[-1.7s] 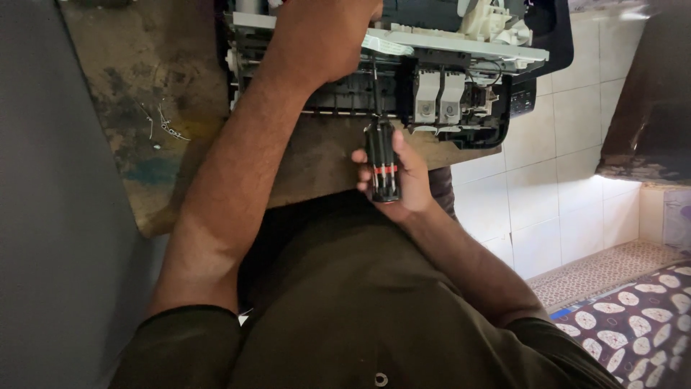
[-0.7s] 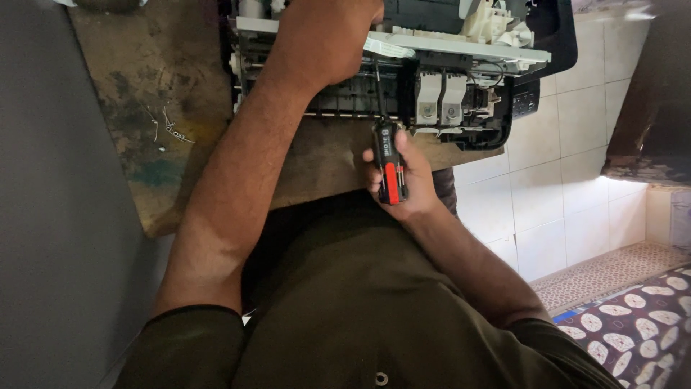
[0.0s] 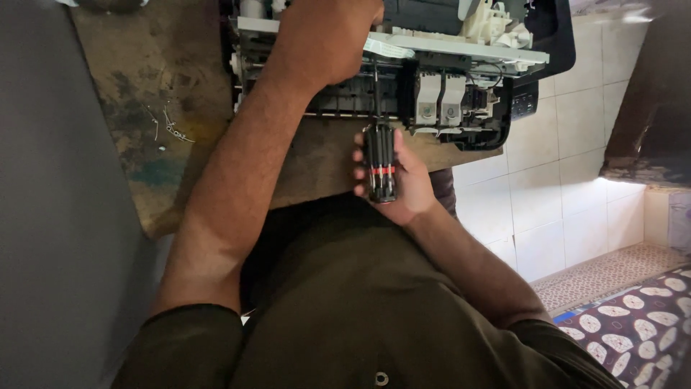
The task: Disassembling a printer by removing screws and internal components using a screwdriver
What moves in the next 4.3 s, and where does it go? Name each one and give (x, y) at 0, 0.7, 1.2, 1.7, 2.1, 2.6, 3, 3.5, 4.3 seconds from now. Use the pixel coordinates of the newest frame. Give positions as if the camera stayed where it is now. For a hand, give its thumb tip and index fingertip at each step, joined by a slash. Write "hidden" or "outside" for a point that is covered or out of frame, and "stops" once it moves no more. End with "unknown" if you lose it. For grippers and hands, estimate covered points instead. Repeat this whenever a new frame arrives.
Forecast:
right hand: (396, 133)/(356, 139) (399, 130)/(359, 138) (400, 128)/(355, 135) (396, 130)/(357, 137) (394, 136)/(362, 140) (397, 134)/(372, 138) (396, 137)/(373, 142) (398, 135)/(370, 139) (395, 135)/(363, 137)

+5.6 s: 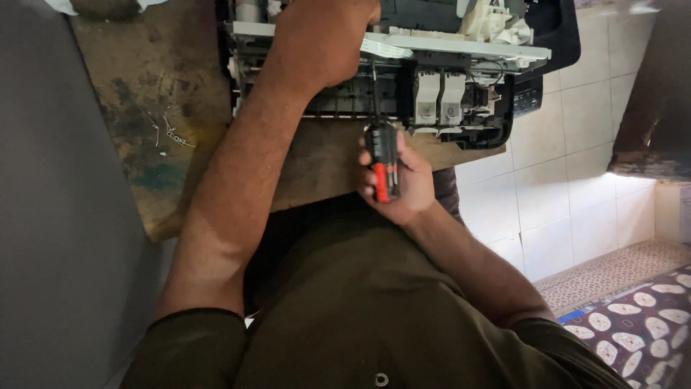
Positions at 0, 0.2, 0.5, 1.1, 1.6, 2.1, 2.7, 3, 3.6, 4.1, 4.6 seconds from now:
black and red screwdriver: (381, 156) (387, 156) (382, 155) (383, 154) (385, 155) (384, 156) (384, 155) (378, 171) (380, 183) (540, 143) (602, 120)
left hand: (350, 30)/(366, 32) (351, 28)/(366, 33) (354, 25)/(367, 32) (348, 30)/(366, 30) (349, 31)/(370, 26) (350, 32)/(367, 33) (351, 33)/(365, 33) (355, 44)/(377, 17) (312, 44)/outside (270, 33)/(265, 10) (268, 36)/(258, 14)
right hand: (399, 134)/(364, 142) (404, 136)/(369, 143) (399, 136)/(364, 140) (397, 132)/(360, 136) (389, 139)/(362, 136) (395, 134)/(363, 135) (393, 136)/(365, 128) (384, 165)/(365, 147) (385, 198)/(361, 168) (557, 148)/(527, 125) (643, 75)/(619, 73)

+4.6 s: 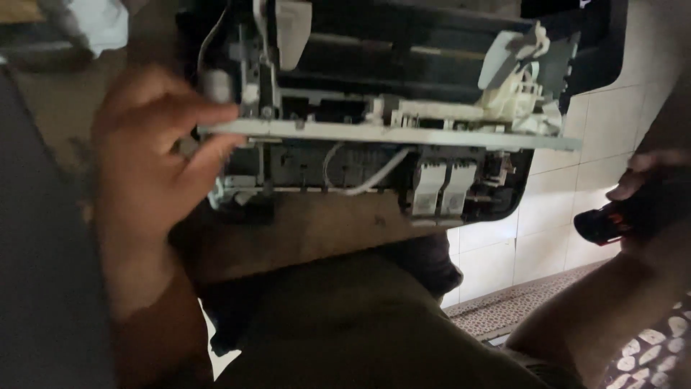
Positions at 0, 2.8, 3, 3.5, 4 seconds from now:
black and red screwdriver: (626, 214) (561, 193) (567, 194) (575, 179) (568, 175)
opened black inkjet printer: (389, 108) (389, 108) (389, 108) (377, 113) (382, 121)
left hand: (247, 126)/(233, 110) (232, 30)/outside outside outside/(203, 14) (193, 1)/(204, 23)
right hand: (686, 181)/(660, 163) (584, 140)/(579, 122) (555, 168)/(581, 122) (566, 198)/(579, 122) (588, 155)/(563, 131)

